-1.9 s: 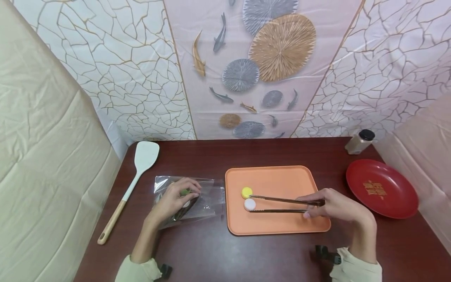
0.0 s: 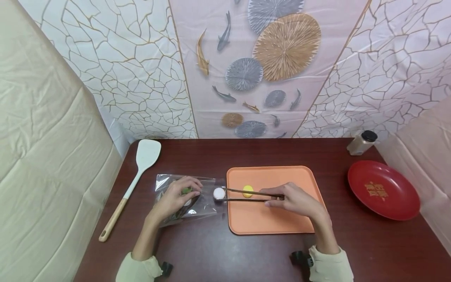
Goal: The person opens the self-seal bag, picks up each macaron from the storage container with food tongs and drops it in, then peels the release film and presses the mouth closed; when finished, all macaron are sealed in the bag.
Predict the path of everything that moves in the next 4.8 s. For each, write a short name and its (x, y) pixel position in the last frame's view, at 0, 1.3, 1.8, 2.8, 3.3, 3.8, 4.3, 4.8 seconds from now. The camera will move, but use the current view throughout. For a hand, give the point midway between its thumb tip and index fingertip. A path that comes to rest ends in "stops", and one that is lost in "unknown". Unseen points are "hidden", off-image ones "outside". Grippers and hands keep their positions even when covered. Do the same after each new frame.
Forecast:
metal food tongs: (251, 196) (225, 211) (229, 202) (258, 194) (279, 194) (280, 195) (265, 197) (241, 197)
pale lilac macaron: (219, 193) (194, 213) (198, 202) stops
yellow macaron: (247, 190) (247, 190) (247, 190) (247, 190) (247, 190) (249, 191) (232, 194) (210, 194)
right hand: (266, 198) (240, 211) (243, 204) (275, 197) (293, 199) (294, 200) (280, 199) (256, 199)

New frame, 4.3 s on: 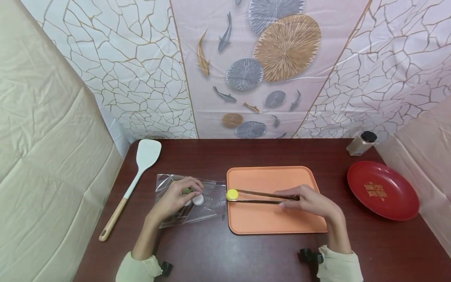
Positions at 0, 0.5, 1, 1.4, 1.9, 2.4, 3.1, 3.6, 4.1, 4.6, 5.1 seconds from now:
metal food tongs: (265, 197) (241, 197) (230, 193) (225, 194) (227, 194) (294, 185) (331, 189) (329, 196) stops
yellow macaron: (232, 194) (211, 194) (202, 186) (201, 185) hidden hidden hidden hidden (199, 187) stops
left hand: (206, 193) (206, 193) (207, 193) (206, 192) (206, 193) (206, 192) (208, 193) (209, 193) (213, 181) (216, 173) (216, 182)
right hand: (280, 199) (256, 199) (242, 196) (236, 198) (238, 198) (308, 193) (338, 199) (334, 208) (323, 195) (215, 233) (213, 225)

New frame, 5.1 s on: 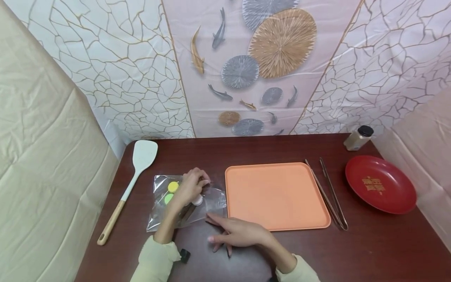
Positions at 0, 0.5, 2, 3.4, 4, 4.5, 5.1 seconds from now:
clear self-seal plastic bag: (187, 202) (187, 200) (200, 193) (197, 191) (197, 192) stops
pale lilac macaron: (197, 200) (197, 199) (213, 204) (211, 208) hidden hidden hidden
yellow macaron: (197, 188) (197, 188) (191, 193) (181, 203) stops
left hand: (214, 181) (208, 177) (188, 176) (182, 178) (181, 181) (183, 180) (177, 187)
right hand: (212, 225) (215, 214) (230, 174) (227, 163) (180, 175) (178, 174) (174, 177)

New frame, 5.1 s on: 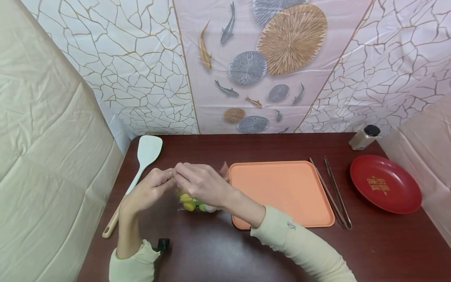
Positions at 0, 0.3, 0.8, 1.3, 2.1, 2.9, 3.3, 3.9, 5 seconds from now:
thin release film strip: hidden hidden hidden hidden hidden (204, 166) (215, 166) (245, 165) (286, 162)
left hand: (182, 182) (183, 183) (184, 181) (184, 182) (189, 178) stops
right hand: (181, 173) (181, 174) (181, 172) (184, 170) (188, 164) (216, 157) (233, 156) (270, 152) (319, 144)

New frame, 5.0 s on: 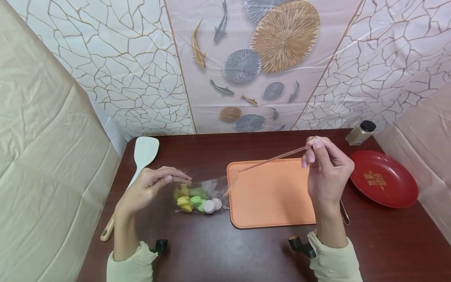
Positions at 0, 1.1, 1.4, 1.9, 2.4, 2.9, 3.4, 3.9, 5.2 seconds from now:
metal food tongs: (344, 211) (344, 211) (344, 211) (344, 211) (334, 190) stops
thin release film strip: (273, 159) (330, 196) (331, 199) (336, 201) stops
right hand: (314, 141) (325, 177) (325, 174) (335, 169) (340, 176) (273, 165) (226, 168) (230, 167) (235, 170)

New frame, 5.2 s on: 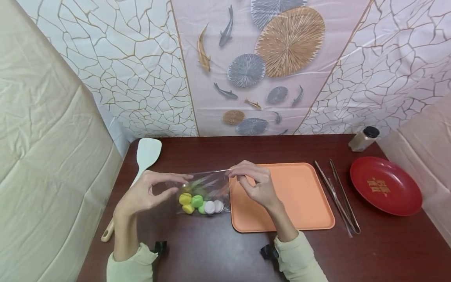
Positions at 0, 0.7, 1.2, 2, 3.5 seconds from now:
clear self-seal plastic bag: (204, 193) (203, 195) (203, 196) (203, 197) (202, 204)
pale lilac macaron: (218, 206) (219, 206) (218, 207) (218, 208) (216, 231)
yellow macaron: (185, 199) (185, 200) (184, 202) (184, 203) (184, 216)
left hand: (188, 186) (189, 173) (187, 174) (188, 177) (192, 176)
right hand: (238, 173) (203, 177) (201, 183) (233, 184) (227, 172)

